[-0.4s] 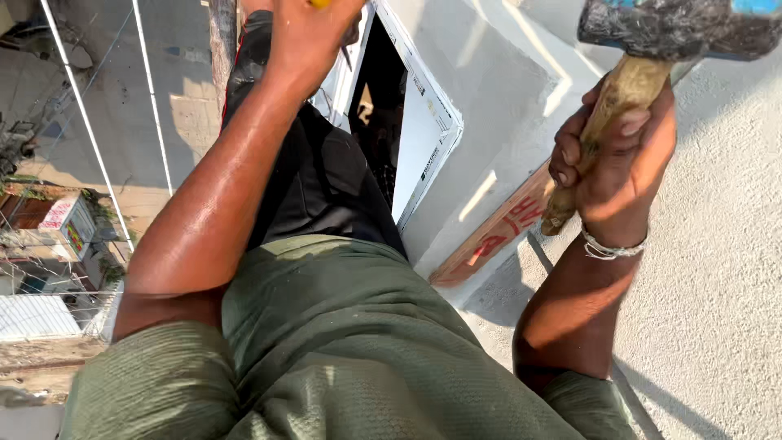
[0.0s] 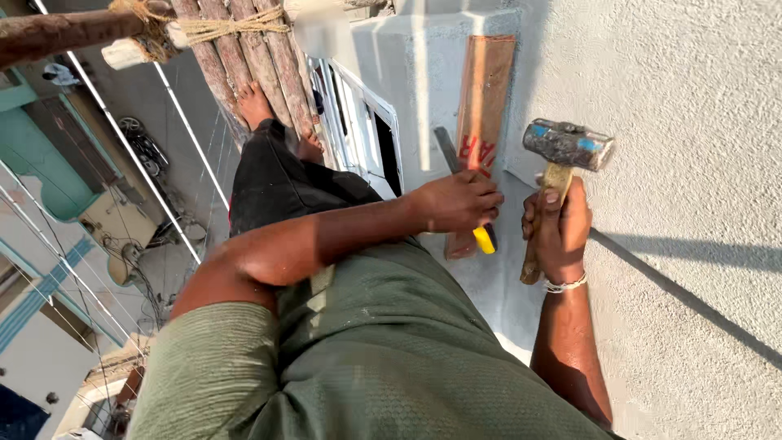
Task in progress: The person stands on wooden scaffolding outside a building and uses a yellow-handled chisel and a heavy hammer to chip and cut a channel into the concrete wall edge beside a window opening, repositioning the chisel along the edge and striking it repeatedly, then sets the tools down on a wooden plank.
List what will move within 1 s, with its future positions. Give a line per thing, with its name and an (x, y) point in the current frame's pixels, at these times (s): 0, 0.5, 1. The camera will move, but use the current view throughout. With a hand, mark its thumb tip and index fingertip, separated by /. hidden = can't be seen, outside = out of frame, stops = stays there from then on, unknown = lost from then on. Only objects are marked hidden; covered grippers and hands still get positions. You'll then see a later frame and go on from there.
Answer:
yellow-handled chisel: (467, 196) (494, 189) (476, 191)
heavy hammer with wooden handle: (556, 178) (474, 295) (455, 293)
left hand: (473, 217)/(485, 207) (479, 207)/(503, 197) (456, 212)/(486, 195)
right hand: (550, 188)/(540, 188) (465, 295)/(483, 293) (447, 304)/(464, 311)

